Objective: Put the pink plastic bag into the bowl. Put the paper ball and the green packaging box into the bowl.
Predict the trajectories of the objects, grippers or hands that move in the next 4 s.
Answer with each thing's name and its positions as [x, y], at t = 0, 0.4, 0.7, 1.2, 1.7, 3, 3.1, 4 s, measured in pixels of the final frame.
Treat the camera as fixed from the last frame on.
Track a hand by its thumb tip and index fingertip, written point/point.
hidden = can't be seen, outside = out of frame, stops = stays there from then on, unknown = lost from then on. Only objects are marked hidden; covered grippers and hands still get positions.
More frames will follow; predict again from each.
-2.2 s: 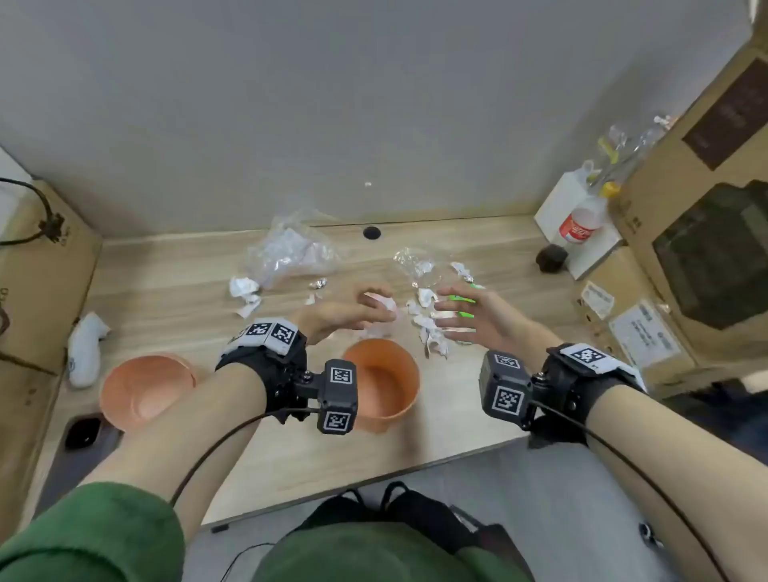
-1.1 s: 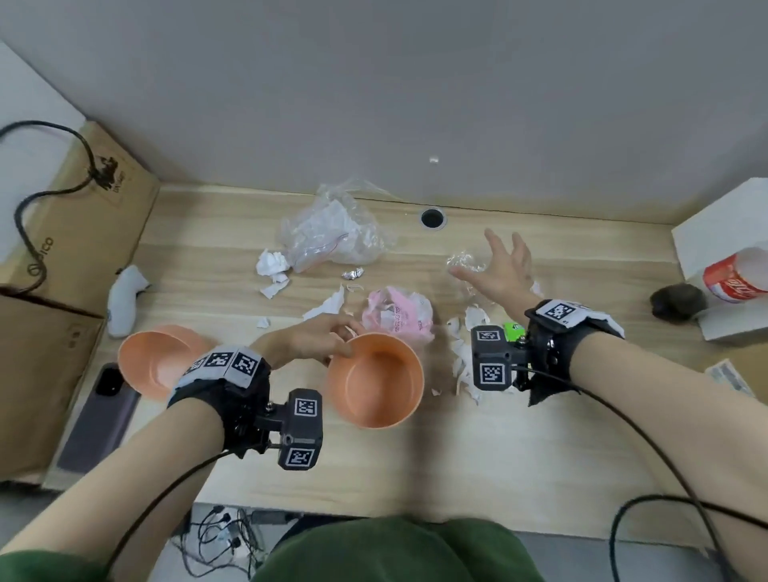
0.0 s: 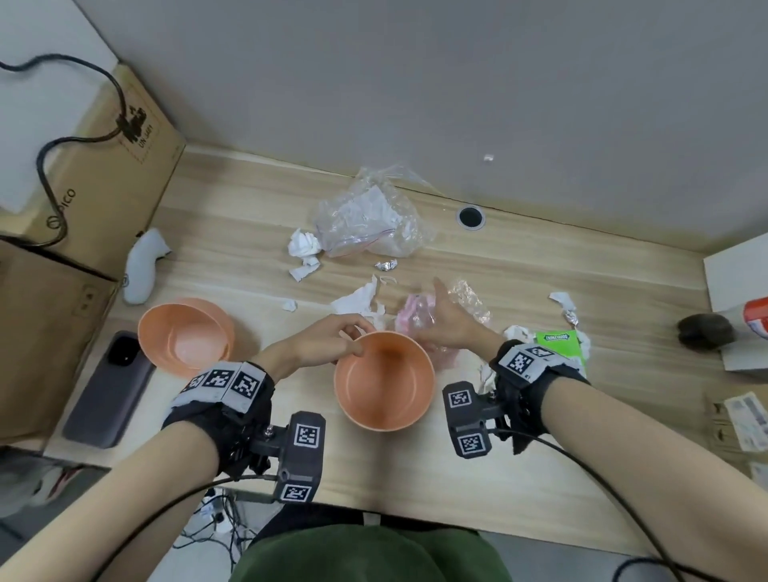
orange bowl: [384, 380] [371, 382] [373, 381] [402, 376] [404, 367] [422, 356] stops
pink plastic bag: [419, 316] [418, 333] [447, 314] [413, 318] [391, 358] [412, 355] stops
white paper wad: [517, 335] [517, 335] [517, 335] [517, 335] [517, 335] [516, 345] [518, 352] [455, 309]
left hand: [364, 349]/[378, 336] [348, 353]/[358, 339] [353, 350]/[365, 339] [380, 336]/[385, 327] [379, 361]/[383, 340] [403, 326]/[405, 316] stops
right hand: [404, 334]/[434, 280] [406, 350]/[419, 321] [440, 300]/[442, 303] [404, 309]/[399, 306] [389, 374]/[402, 342] [511, 351]/[504, 327] [510, 378]/[525, 335] [438, 316]/[440, 299]

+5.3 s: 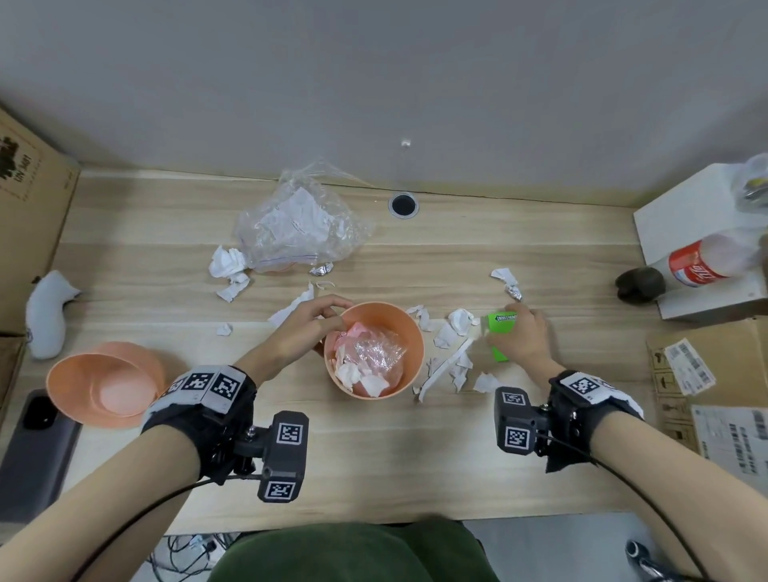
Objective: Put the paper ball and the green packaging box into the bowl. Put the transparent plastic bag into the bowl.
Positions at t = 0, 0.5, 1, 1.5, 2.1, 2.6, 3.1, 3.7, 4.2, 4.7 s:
orange bowl: [374, 350] [379, 355] [320, 359] [267, 380] [261, 371] [280, 368] [303, 364] [311, 373] [318, 361] [312, 365]
green packaging box: [502, 330] [389, 319] [287, 378] [228, 391] stops
transparent plastic bag: [300, 224] [300, 224] [300, 224] [284, 228] [327, 278] [357, 279] [415, 292] [310, 345] [311, 364] [301, 374]
left hand: [348, 322]/[360, 310] [353, 327]/[364, 310] [289, 345]/[297, 324] [234, 369]/[242, 350] [230, 355]/[241, 338] [246, 343]/[261, 325] [276, 345]/[286, 325] [286, 342]/[295, 325] [288, 346]/[293, 330] [282, 348]/[287, 332]
right hand: [489, 334]/[502, 310] [375, 333]/[376, 285] [322, 366]/[303, 354] [284, 243]/[288, 222] [301, 298]/[312, 303] [345, 330]/[343, 288] [421, 293]/[413, 298] [338, 348]/[302, 322] [306, 360]/[291, 340] [309, 356]/[296, 349]

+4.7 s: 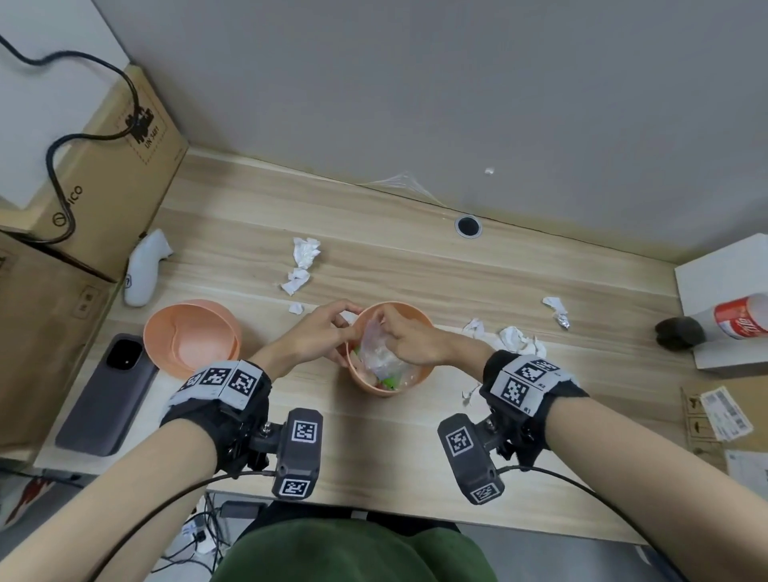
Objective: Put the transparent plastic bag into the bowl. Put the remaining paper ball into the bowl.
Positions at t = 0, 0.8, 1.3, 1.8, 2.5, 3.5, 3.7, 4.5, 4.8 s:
orange bowl: [390, 349] [373, 351] [325, 369] [290, 378] [308, 362] [290, 369] [303, 356] [417, 312] [438, 312]
transparent plastic bag: [383, 354] [371, 369] [440, 334] stops
crumpled white paper ball: [302, 262] [302, 262] [302, 262] [293, 269] [300, 262] [422, 315] stops
small white paper scrap: [296, 307] [296, 307] [296, 307] [296, 307] [296, 307] [349, 314] [338, 301] hidden hidden
left hand: [368, 328]/[369, 316] [340, 344]/[347, 325] [289, 360]/[298, 341] [253, 369]/[264, 348] [270, 352]/[278, 332] [248, 367]/[256, 346] [262, 355]/[269, 336] [387, 291]/[395, 276] [410, 292]/[418, 276]
right hand: [387, 341]/[374, 334] [361, 365]/[339, 345] [334, 301]/[331, 256] [291, 319]/[272, 261] [301, 280]/[289, 268] [350, 319]/[348, 317] [338, 303]/[340, 303] [520, 351]/[514, 339] [505, 391]/[556, 351]

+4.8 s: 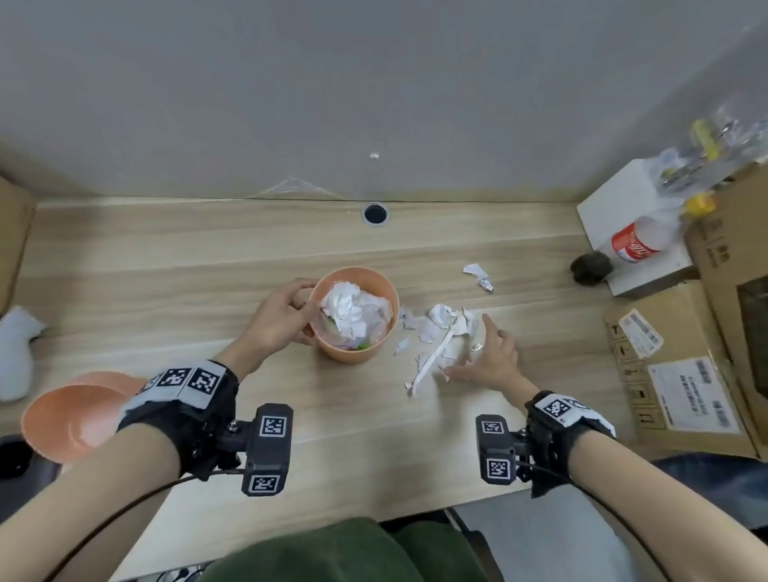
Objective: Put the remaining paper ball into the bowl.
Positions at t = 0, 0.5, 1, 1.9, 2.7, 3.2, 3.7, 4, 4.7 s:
orange bowl: [354, 314] [352, 321] [358, 330] [370, 320] [382, 305] [378, 316] [359, 342] [353, 352] [338, 355]
bunch of torn white paper: [451, 329] [426, 342] [381, 282] [368, 315] [383, 306] [383, 306] hidden hidden hidden
twisted white paper scrap: [479, 276] [479, 276] [479, 276] [479, 276] [466, 272] [426, 327] [422, 262] [358, 291] [325, 341]
left hand: [318, 303]/[325, 283] [319, 310]/[325, 293] [326, 317]/[330, 301] [341, 305]/[345, 292] [350, 291]/[357, 275] [342, 308]/[351, 290] [321, 330]/[330, 310] [318, 339]/[323, 319] [302, 344]/[305, 322]
right hand: [443, 371]/[484, 318] [440, 355]/[439, 337] [377, 299]/[370, 273] [388, 307]/[359, 303] [457, 293]/[468, 264] [435, 330]/[425, 319] [425, 266]/[417, 260] [369, 292]/[356, 287] [349, 307]/[350, 294]

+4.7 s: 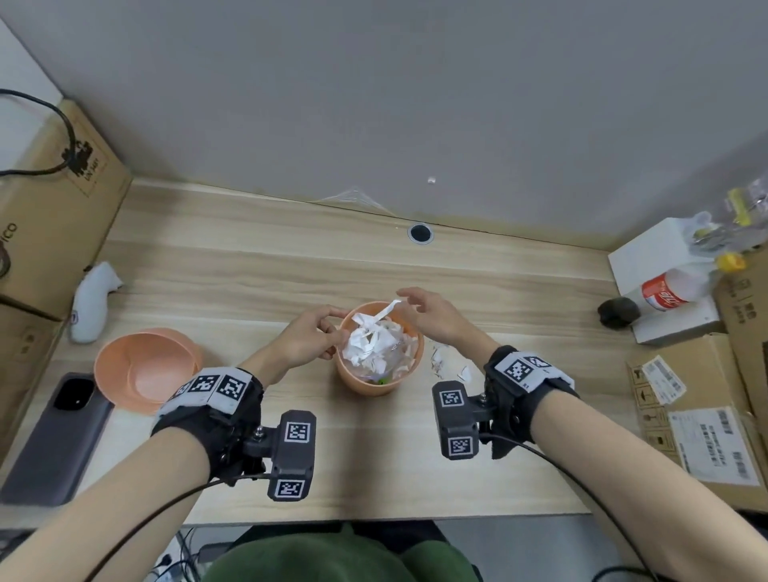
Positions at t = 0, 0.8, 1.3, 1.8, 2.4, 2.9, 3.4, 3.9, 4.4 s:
orange bowl: [378, 348] [379, 349] [369, 348] [372, 349] [372, 350] [372, 349] [365, 350] stops
small torn paper bits: [438, 360] [438, 360] [438, 360] [438, 360] [438, 360] [438, 360] [438, 358] [416, 282] [368, 343]
left hand: [349, 331]/[353, 314] [348, 333]/[352, 316] [333, 335]/[344, 314] [338, 323]/[344, 316] [335, 317]/[346, 318] [344, 318]/[347, 314] [335, 323]/[340, 318] [335, 322]/[344, 316] [333, 329]/[343, 318]
right hand: [396, 305]/[396, 296] [405, 310]/[390, 315] [486, 378]/[497, 360] [441, 384]/[448, 365] [453, 321]/[452, 315] [462, 327]/[447, 315] [439, 369]/[433, 342] [411, 287]/[413, 283] [465, 371]/[457, 365]

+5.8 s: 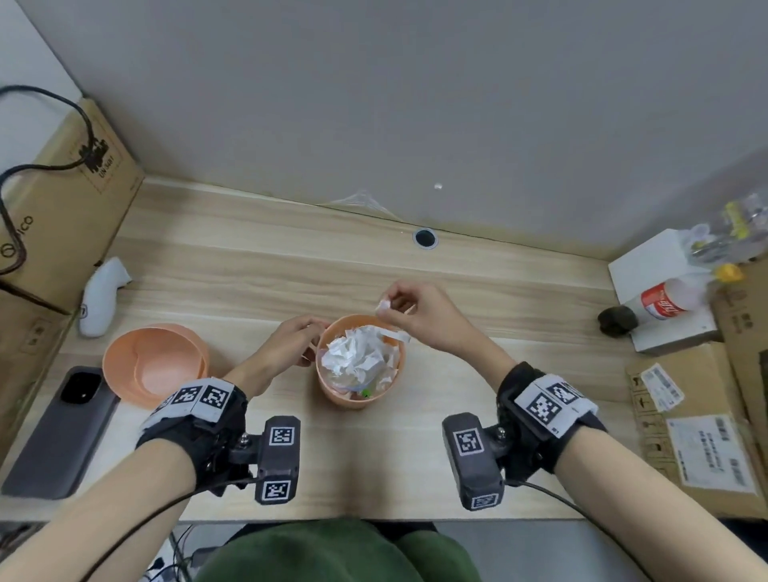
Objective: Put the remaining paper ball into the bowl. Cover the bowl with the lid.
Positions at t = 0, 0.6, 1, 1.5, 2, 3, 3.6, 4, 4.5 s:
orange bowl: [359, 361] [360, 362] [352, 367] [393, 358] stops
orange domed lid: [155, 365] [155, 365] [154, 365] [254, 377] [306, 341] [402, 251] [412, 272] [427, 250] [419, 274]
left hand: [319, 327]/[338, 328] [278, 329]/[288, 318] [181, 353]/[178, 313] [240, 346]/[253, 332] [267, 339]/[278, 320] [369, 268]/[378, 251] [369, 243]/[383, 284] [384, 235]/[393, 229] [376, 240]/[402, 243]
right hand: [378, 312]/[383, 312] [386, 323]/[386, 314] [382, 356]/[377, 346] [427, 342]/[431, 330] [403, 358]/[392, 352] [438, 263]/[438, 238] [436, 288]/[442, 279] [451, 253]/[444, 237] [498, 251]/[439, 273]

